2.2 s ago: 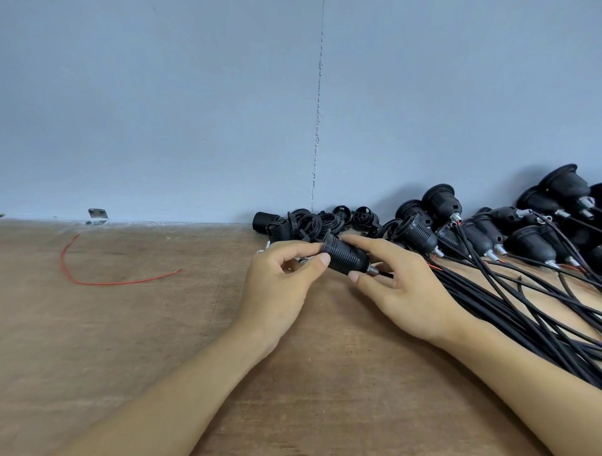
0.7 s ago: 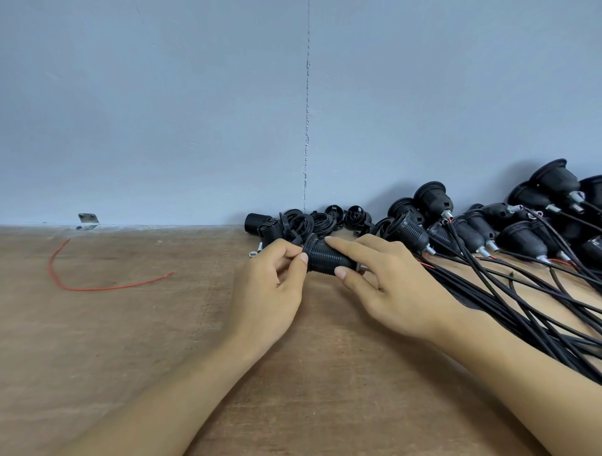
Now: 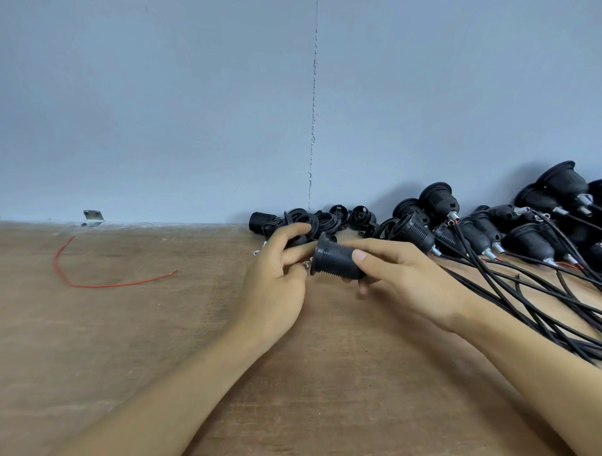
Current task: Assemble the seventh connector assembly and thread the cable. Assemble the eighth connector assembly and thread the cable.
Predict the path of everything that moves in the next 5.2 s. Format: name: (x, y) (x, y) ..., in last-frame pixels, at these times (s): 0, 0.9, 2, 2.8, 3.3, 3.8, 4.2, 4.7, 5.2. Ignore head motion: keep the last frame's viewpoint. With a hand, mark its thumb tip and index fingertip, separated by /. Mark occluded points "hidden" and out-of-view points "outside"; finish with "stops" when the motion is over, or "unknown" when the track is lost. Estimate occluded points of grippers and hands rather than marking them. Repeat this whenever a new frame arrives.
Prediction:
black flanged lamp socket with cable: (337, 259) (348, 248) (351, 246) (339, 258) (419, 197) (424, 206) stops
black cable with red and black leads: hidden hidden hidden hidden hidden (511, 325) (399, 277) (344, 294) (291, 304)
left hand: (296, 266)/(317, 227) (303, 230)/(330, 238) (296, 229)/(325, 242) (296, 226)/(317, 226) (327, 251)/(344, 279) (344, 279)/(351, 289) (315, 269)/(322, 269) (285, 258)/(291, 250) (262, 256)/(267, 238)
right hand: (353, 251)/(332, 253) (360, 246)/(341, 239) (359, 251)/(354, 228) (348, 266)/(340, 244) (424, 214)/(431, 184) (386, 235)/(373, 224) (407, 266)/(399, 262) (344, 281)/(331, 275) (283, 280)/(273, 274)

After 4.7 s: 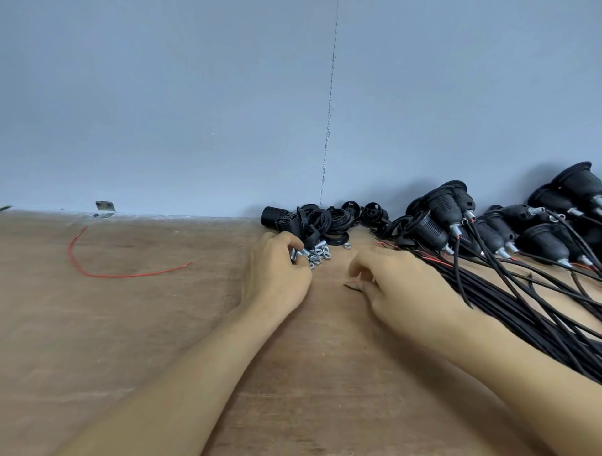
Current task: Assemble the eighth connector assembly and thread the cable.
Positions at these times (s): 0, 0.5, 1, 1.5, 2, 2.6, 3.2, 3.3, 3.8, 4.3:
black cable with red and black leads: (362, 290) (311, 298) (356, 301) stops
small black socket cap: hidden hidden hidden hidden (326, 234) (328, 226) (343, 263) (351, 273) hidden hidden
left hand: (298, 252)/(305, 245) (276, 250)/(281, 233) (282, 254)/(285, 234) (284, 253)/(287, 236) (281, 256)/(287, 241) (282, 258)/(282, 231) (276, 259)/(279, 237) (277, 260)/(287, 246) (287, 266)/(296, 264) (290, 265)/(292, 266)
right hand: (359, 276)/(346, 270) (299, 274)/(289, 268) (304, 240)/(320, 225) (302, 243)/(316, 226) (309, 238)/(323, 222) (316, 222)/(326, 219) (333, 268)/(348, 261) (335, 265)/(348, 247) (303, 268)/(293, 256) (311, 269)/(307, 268)

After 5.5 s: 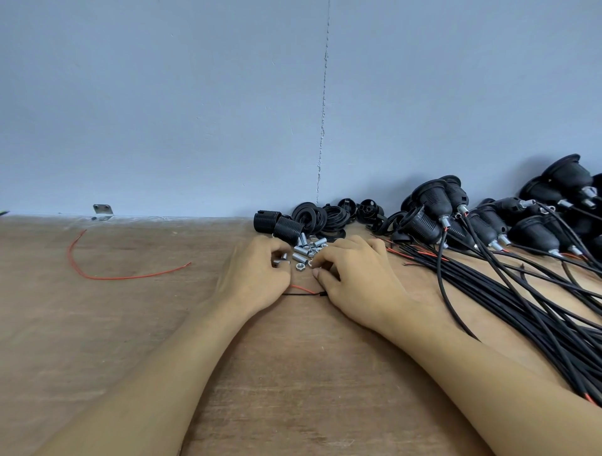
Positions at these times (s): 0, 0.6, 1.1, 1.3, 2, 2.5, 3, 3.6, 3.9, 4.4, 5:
threaded metal tube: (280, 260) (279, 260) (286, 235) (313, 246) (315, 248) (316, 251) (325, 251) (319, 246) (313, 240) (316, 241) (318, 246)
small metal nut: (311, 263) (314, 263) (326, 244) (329, 236) (319, 243) (321, 247) (333, 249) (325, 243) (319, 237) (320, 239) (324, 243)
left hand: (282, 262)/(296, 249) (279, 260)/(284, 248) (286, 238)/(297, 225) (313, 248)/(325, 242) (317, 253)/(323, 249) (318, 252)/(327, 249) (326, 253)/(336, 247) (322, 250)/(330, 242) (314, 245)/(317, 240) (313, 246)/(316, 242) (317, 250)/(320, 246)
right hand: (315, 266)/(312, 264) (319, 262)/(314, 261) (330, 239)/(326, 243) (335, 233)/(326, 230) (325, 240)/(315, 235) (323, 238)/(321, 247) (330, 220)/(331, 246) (327, 230)/(332, 245) (327, 232)/(324, 254) (346, 212)/(330, 249) (338, 238)/(343, 242)

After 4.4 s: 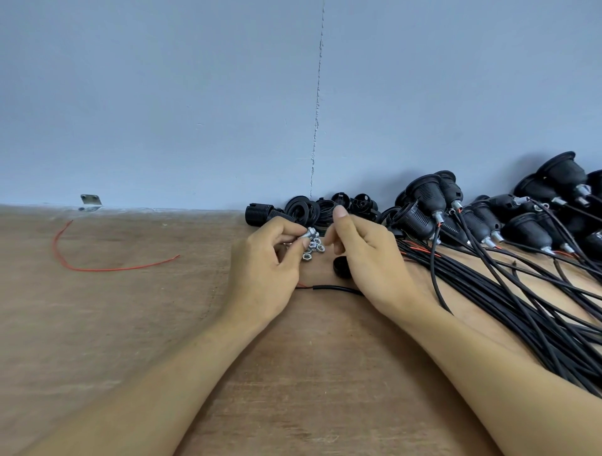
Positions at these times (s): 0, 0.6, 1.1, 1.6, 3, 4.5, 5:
small black socket cap: (342, 267) (342, 267) (337, 237) (329, 244) (335, 232) (342, 243) (335, 235)
threaded metal tube: (307, 235) (309, 240) (313, 239) (316, 244) (318, 234) (324, 245) (319, 237)
small metal nut: (311, 232) (315, 237) (317, 237) (320, 244) (322, 233) (330, 245) (325, 235)
left hand: (304, 240)/(307, 236) (308, 244)/(311, 240) (310, 244)/(316, 240) (312, 248)/(321, 242) (312, 238)/(317, 232) (318, 248)/(325, 242) (316, 238)/(322, 234)
right hand: (338, 206)/(321, 243) (330, 232)/(334, 236) (341, 243)/(328, 232) (338, 248)/(325, 237) (329, 225)/(321, 244) (332, 215)/(325, 250) (332, 219)/(328, 244)

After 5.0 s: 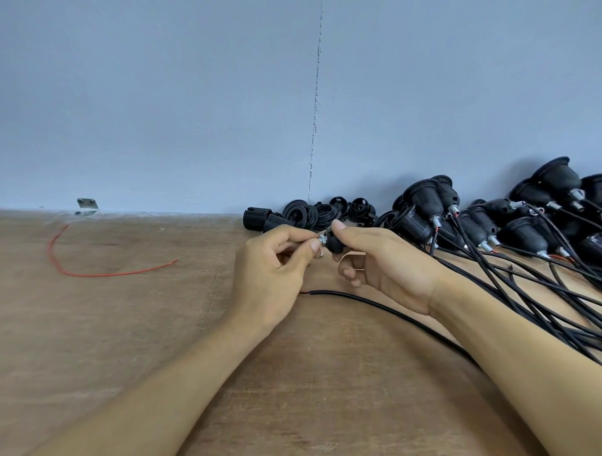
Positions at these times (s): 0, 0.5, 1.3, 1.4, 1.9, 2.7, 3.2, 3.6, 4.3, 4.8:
small black socket cap: (334, 241) (339, 248) (339, 252) (337, 252) (332, 249) (342, 251) (332, 248) (334, 248) (340, 249) (334, 250)
left hand: (315, 242)/(321, 238) (320, 253)/(326, 246) (317, 255)/(326, 245) (316, 253)/(325, 246) stops
right hand: (331, 224)/(327, 249) (336, 213)/(330, 255) (335, 232)/(327, 260) (334, 244)/(323, 262) (332, 240)/(326, 254) (337, 220)/(330, 255) (335, 239)/(321, 254) (336, 239)/(323, 250) (349, 206)/(337, 284) (324, 242)/(319, 261)

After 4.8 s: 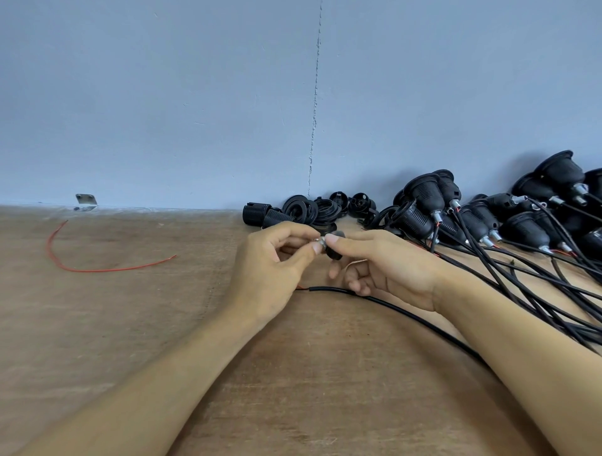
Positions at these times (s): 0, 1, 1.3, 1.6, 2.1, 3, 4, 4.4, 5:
left hand: (319, 245)/(321, 237) (313, 247)/(316, 239) (312, 247)/(314, 238) (313, 249)/(316, 245) (314, 252)/(314, 236) (314, 227)/(312, 239) (312, 228)/(317, 263) (315, 232)/(318, 251) (320, 248)/(319, 257)
right hand: (324, 236)/(318, 256) (329, 240)/(321, 248) (329, 245)/(322, 250) (330, 245)/(322, 251) (330, 245)/(321, 250) (330, 244)/(322, 248) (330, 236)/(328, 252) (330, 231)/(332, 250) (332, 228)/(340, 262)

